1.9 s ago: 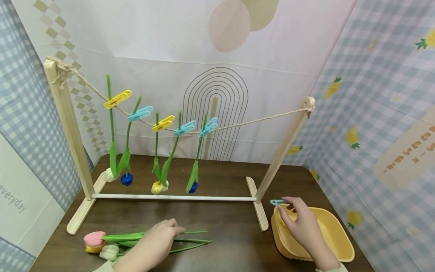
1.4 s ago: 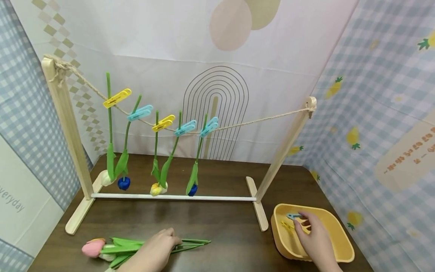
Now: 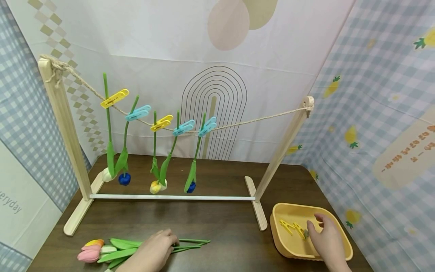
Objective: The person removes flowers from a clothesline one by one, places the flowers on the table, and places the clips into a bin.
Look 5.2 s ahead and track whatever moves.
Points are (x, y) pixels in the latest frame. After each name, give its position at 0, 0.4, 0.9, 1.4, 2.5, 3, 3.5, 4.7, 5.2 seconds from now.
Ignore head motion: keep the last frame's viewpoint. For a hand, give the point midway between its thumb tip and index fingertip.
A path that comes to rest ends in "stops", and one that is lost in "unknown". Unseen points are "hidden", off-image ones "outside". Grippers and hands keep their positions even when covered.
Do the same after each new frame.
pink tulip: (124, 254) (114, 257) stops
light blue clothespin: (207, 126) (207, 126) (207, 126) (207, 126) (207, 126) (207, 126) (207, 129) (207, 136) (214, 127)
left hand: (177, 249) (180, 250) (188, 234) (196, 202) (202, 156) (205, 152) (202, 150) (202, 153) (200, 157)
right hand: (312, 217) (304, 212) (285, 192) (263, 166) (215, 126) (215, 123) (215, 124) (216, 132) (225, 129)

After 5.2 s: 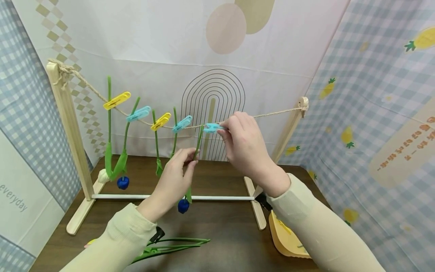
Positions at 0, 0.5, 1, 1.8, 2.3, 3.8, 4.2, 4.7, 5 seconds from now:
blue tulip: (192, 174) (185, 176) (185, 170) (141, 215) (135, 224) (134, 229) (132, 227) (122, 232) (122, 232)
light blue clothespin: (213, 128) (219, 133) (231, 155) (247, 178) (259, 191) (290, 216) (289, 219) (291, 226) hidden
left hand: (199, 157) (196, 161) (191, 173) (184, 204) (177, 224) (173, 234) (172, 235) (178, 237) (182, 232)
right hand: (223, 128) (227, 134) (236, 157) (251, 179) (263, 192) (293, 215) (292, 217) (291, 213) (283, 209)

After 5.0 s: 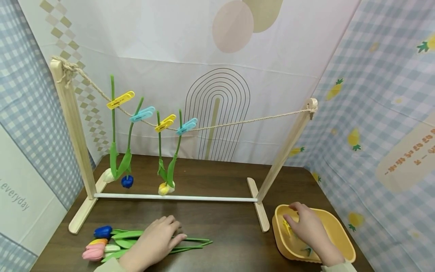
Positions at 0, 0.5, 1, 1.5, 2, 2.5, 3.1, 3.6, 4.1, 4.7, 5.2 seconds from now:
yellow tulip: (173, 161) (173, 161) (173, 161) (173, 161) (173, 161) (173, 161) (175, 166) (176, 169) (175, 174) (170, 182) (168, 178)
light blue clothespin: (187, 126) (187, 126) (187, 126) (187, 126) (187, 126) (187, 125) (187, 130) (186, 135) (187, 127) (197, 125) (207, 143)
left hand: (185, 234) (188, 223) (187, 207) (186, 191) (183, 159) (184, 144) (184, 145) (184, 147) (183, 152) (181, 160) (181, 167)
right hand: (287, 211) (263, 198) (243, 182) (228, 168) (211, 143) (194, 124) (194, 127) (192, 133) (197, 130) (208, 129) (216, 145)

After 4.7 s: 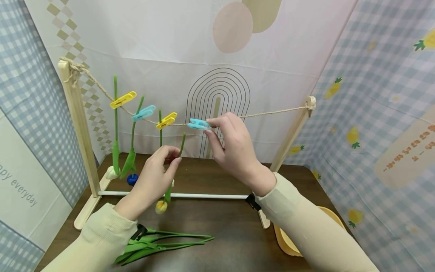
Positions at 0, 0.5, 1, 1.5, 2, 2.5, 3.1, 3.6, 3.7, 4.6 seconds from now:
yellow tulip: (172, 179) (170, 175) (181, 182) (156, 209) (154, 215) (149, 225) (150, 230) (150, 229) (150, 229) (154, 225)
light blue clothespin: (198, 124) (208, 141) (224, 164) (246, 185) (267, 195) (284, 199) (291, 221) (291, 227) (291, 228) (286, 234)
left hand: (183, 157) (183, 165) (192, 183) (196, 208) (194, 224) (191, 234) stops
right hand: (209, 126) (217, 142) (230, 165) (251, 183) (272, 195) (289, 201) (295, 221) (295, 229) (294, 229) (292, 225)

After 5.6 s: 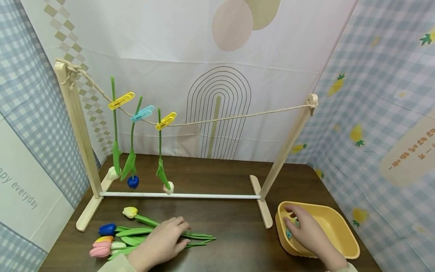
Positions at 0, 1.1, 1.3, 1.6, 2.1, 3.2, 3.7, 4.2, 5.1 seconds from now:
white tulip: (160, 158) (160, 158) (160, 158) (160, 158) (160, 158) (163, 171) (162, 171) (163, 171) (160, 176)
yellow clothespin: (167, 120) (167, 120) (167, 120) (167, 120) (167, 120) (165, 128) (164, 130) (161, 134) (183, 128)
left hand: (193, 235) (182, 194) (180, 181) (174, 164) (169, 149) (166, 151) (165, 153) (166, 155) (165, 160)
right hand: (284, 212) (232, 177) (224, 169) (210, 154) (183, 131) (171, 124) (170, 128) (170, 131) (193, 130)

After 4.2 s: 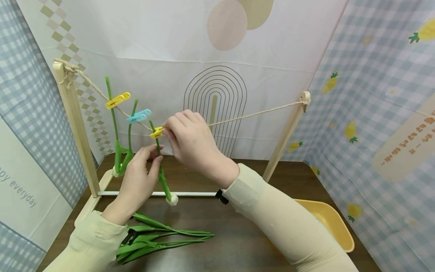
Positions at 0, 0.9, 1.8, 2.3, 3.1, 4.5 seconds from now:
white tulip: (161, 170) (158, 175) (163, 173) (171, 187) (145, 212) (140, 225)
yellow clothespin: (158, 132) (180, 127) (232, 162) (268, 185) (288, 202) (287, 217)
left hand: (164, 153) (162, 158) (168, 173) (181, 186) (182, 209) (175, 233)
right hand: (167, 129) (189, 127) (236, 164) (270, 187) (292, 203) (285, 216)

